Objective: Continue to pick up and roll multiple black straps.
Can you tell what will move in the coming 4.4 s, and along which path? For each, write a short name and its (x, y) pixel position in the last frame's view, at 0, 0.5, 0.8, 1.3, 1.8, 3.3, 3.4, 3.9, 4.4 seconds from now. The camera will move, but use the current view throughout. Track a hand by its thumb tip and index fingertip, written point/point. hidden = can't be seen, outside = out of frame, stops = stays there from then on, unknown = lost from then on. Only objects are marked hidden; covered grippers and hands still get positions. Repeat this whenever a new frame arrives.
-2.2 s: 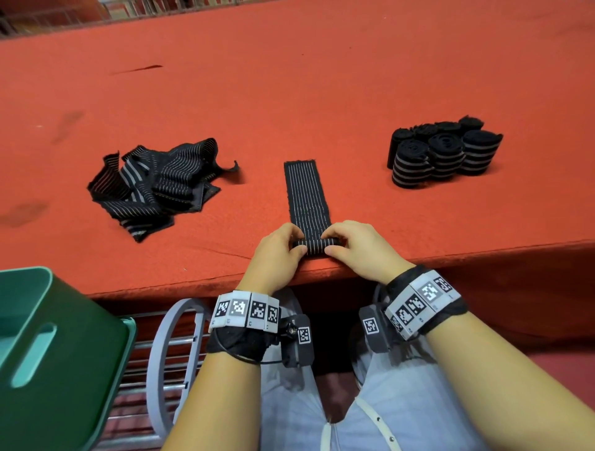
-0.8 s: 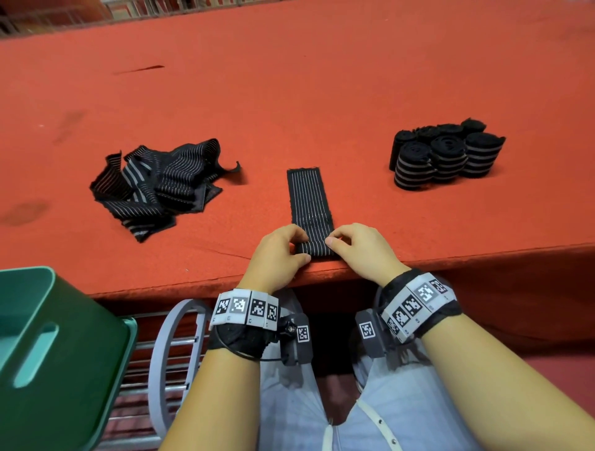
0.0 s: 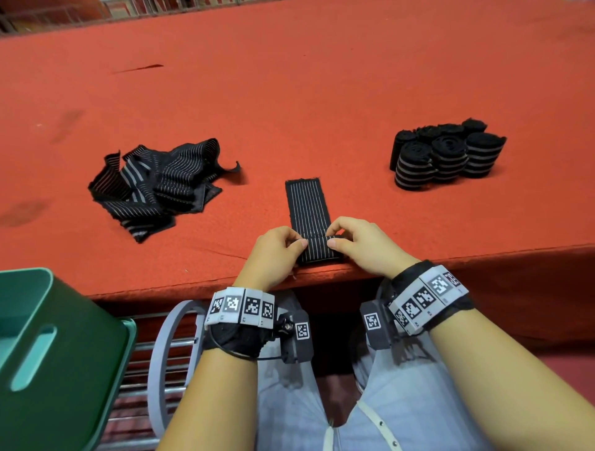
black striped elastic strap: (311, 223) (309, 221) (310, 221) (311, 221) (313, 232) (310, 234) stops
left hand: (304, 239)/(303, 243) (311, 261)/(308, 237) (309, 259)/(306, 232) (308, 247)/(304, 231) (304, 234)/(301, 237) (308, 242)/(305, 237) (307, 240)/(305, 235) (307, 239)/(305, 233) (311, 248)/(305, 227)
right hand: (329, 240)/(329, 238) (325, 231)/(325, 232) (324, 256)/(321, 232) (328, 248)/(322, 233) (325, 234)/(326, 233) (320, 245)/(319, 234) (320, 242)/(320, 231) (319, 243)/(316, 232) (317, 230)/(317, 225)

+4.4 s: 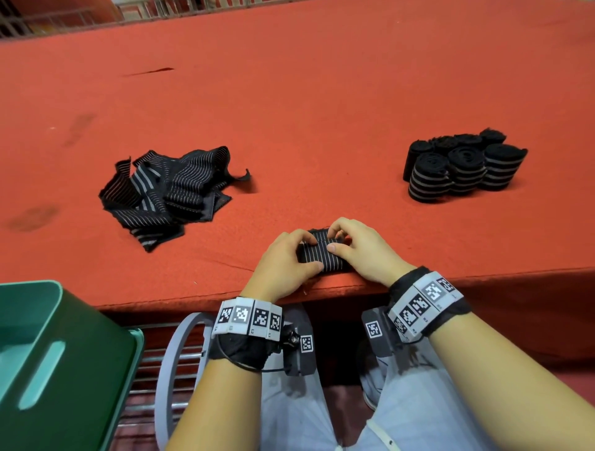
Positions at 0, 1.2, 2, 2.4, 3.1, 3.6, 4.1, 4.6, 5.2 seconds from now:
black striped elastic strap: (322, 252) (315, 233) (323, 207) (380, 144) (411, 114) (410, 130) (406, 139) stops
left hand: (322, 263)/(317, 240) (306, 225)/(305, 223) (318, 229)/(320, 205) (371, 167)/(377, 150) (410, 134)/(407, 126) (415, 150)/(411, 140) (405, 158)/(404, 149) (405, 165)/(400, 151) (398, 165)/(392, 143)
right hand: (328, 245)/(329, 239) (318, 225)/(319, 226) (329, 193)/(326, 200) (379, 157)/(370, 132) (416, 121)/(406, 112) (415, 140)/(410, 131) (415, 135)/(403, 136) (417, 135)/(400, 139) (425, 126)/(403, 123)

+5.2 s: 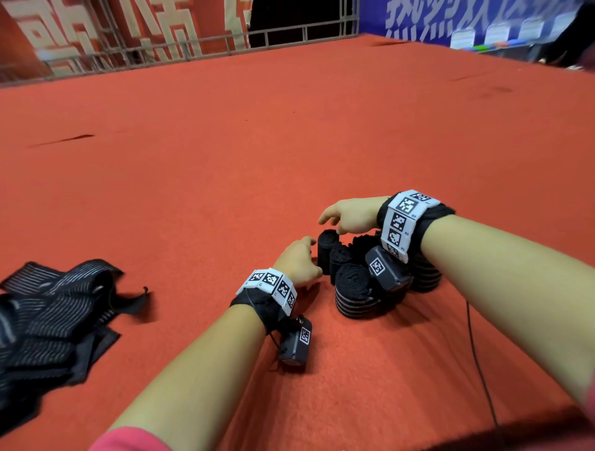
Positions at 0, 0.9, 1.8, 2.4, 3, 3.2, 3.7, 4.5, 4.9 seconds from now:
black striped elastic strap: (70, 299) (70, 299) (83, 288) (118, 249) (168, 256) (175, 264) (179, 304) (211, 372) (219, 377)
left hand: (322, 270)/(315, 240) (106, 315)/(113, 298) (68, 348)/(52, 308) (65, 311)/(63, 292) (60, 303)/(79, 297) (68, 308)/(64, 307) (20, 367)/(21, 354) (53, 446)/(64, 440) (65, 450)/(83, 438)
right hand: (343, 229)/(322, 221) (141, 291)/(134, 270) (80, 295)/(78, 299) (85, 245)/(81, 250) (224, 236)/(215, 234) (238, 243)/(245, 243) (272, 285)/(276, 282) (316, 349)/(304, 345) (322, 351)/(305, 346)

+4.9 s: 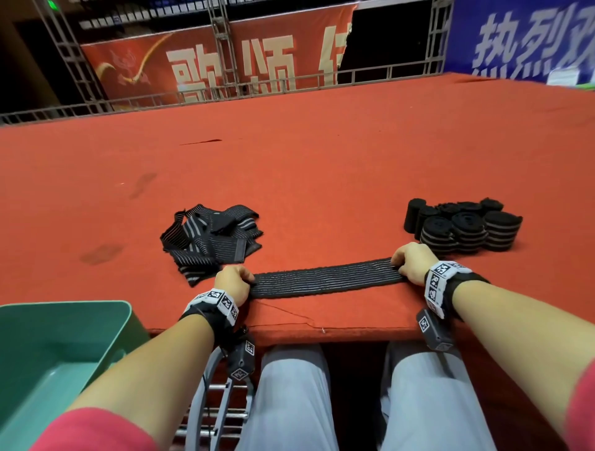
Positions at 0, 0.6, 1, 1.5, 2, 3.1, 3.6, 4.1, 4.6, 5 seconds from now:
black striped elastic strap: (218, 249) (218, 249) (218, 249) (218, 249) (221, 244) (279, 196) (286, 187) (298, 205) (315, 229) (331, 210)
left hand: (243, 285)/(253, 282) (246, 286)/(254, 284) (242, 258)/(251, 256) (214, 246)/(219, 240) (214, 253)/(210, 240) (250, 219)/(252, 211) (228, 218)/(230, 210) (226, 225)/(230, 222) (283, 213)/(282, 211) (334, 167)/(339, 191)
right hand: (406, 270)/(393, 266) (400, 264)/(388, 266) (345, 237)/(338, 238) (261, 242)/(259, 239) (238, 247)/(232, 242) (314, 184)/(305, 179) (340, 173)/(333, 169) (363, 186)/(355, 181) (353, 169)/(347, 161) (351, 163)/(351, 155)

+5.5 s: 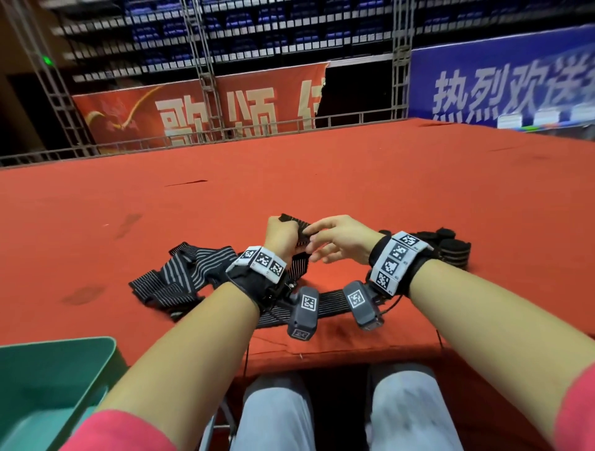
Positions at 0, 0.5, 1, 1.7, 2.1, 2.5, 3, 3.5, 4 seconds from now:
black striped elastic strap: (298, 249) (298, 232) (296, 240) (298, 290) (299, 307) stops
left hand: (296, 232)/(302, 227) (282, 208)/(294, 207) (229, 206)/(239, 200) (229, 285)/(222, 283) (233, 308)/(220, 299) (233, 316)/(225, 313) (237, 317)/(228, 315) (236, 316)/(230, 317) (234, 319)/(224, 320)
right hand: (315, 241)/(306, 234) (298, 238)/(294, 228) (324, 256)/(327, 256) (360, 277)/(360, 264) (358, 288)/(356, 281) (359, 292)/(356, 286) (367, 288)/(358, 285) (363, 291)/(360, 282) (366, 291)/(367, 280)

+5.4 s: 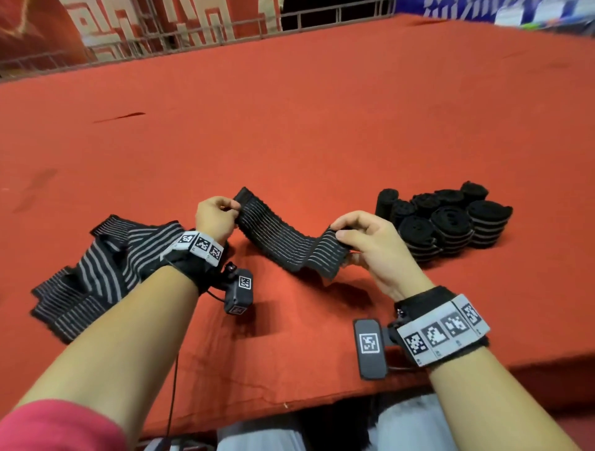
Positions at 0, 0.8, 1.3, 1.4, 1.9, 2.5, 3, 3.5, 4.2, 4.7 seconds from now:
black striped elastic strap: (288, 244) (302, 262) (303, 294) (300, 299) (288, 318) (290, 325) (292, 327) (291, 320) (289, 312) (289, 312)
left hand: (232, 216)/(239, 210) (275, 262)/(275, 251) (325, 328)/(322, 320) (319, 341)/(320, 338) (282, 365)/(289, 373) (288, 387)/(289, 392) (303, 390)/(297, 393) (316, 414)/(303, 390) (308, 383)/(305, 375) (304, 380)/(307, 369)
right hand: (338, 236)/(332, 231) (357, 280)/(347, 274) (354, 330)/(347, 324) (348, 341)/(339, 336) (317, 384)/(313, 379) (324, 396)/(323, 398) (336, 394)/(339, 400) (325, 383)/(325, 379) (324, 361)/(321, 366) (320, 379)/(318, 371)

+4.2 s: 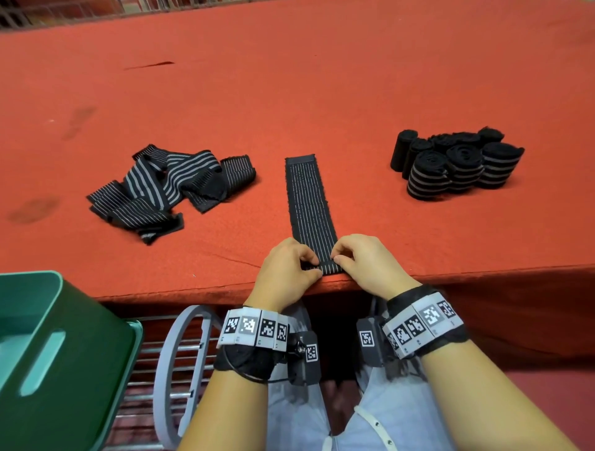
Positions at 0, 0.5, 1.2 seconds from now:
left hand: (321, 270)/(319, 263) (318, 269)/(321, 261) (312, 258)/(313, 259)
right hand: (336, 257)/(333, 260) (331, 269)/(330, 263) (332, 259)/(330, 256)

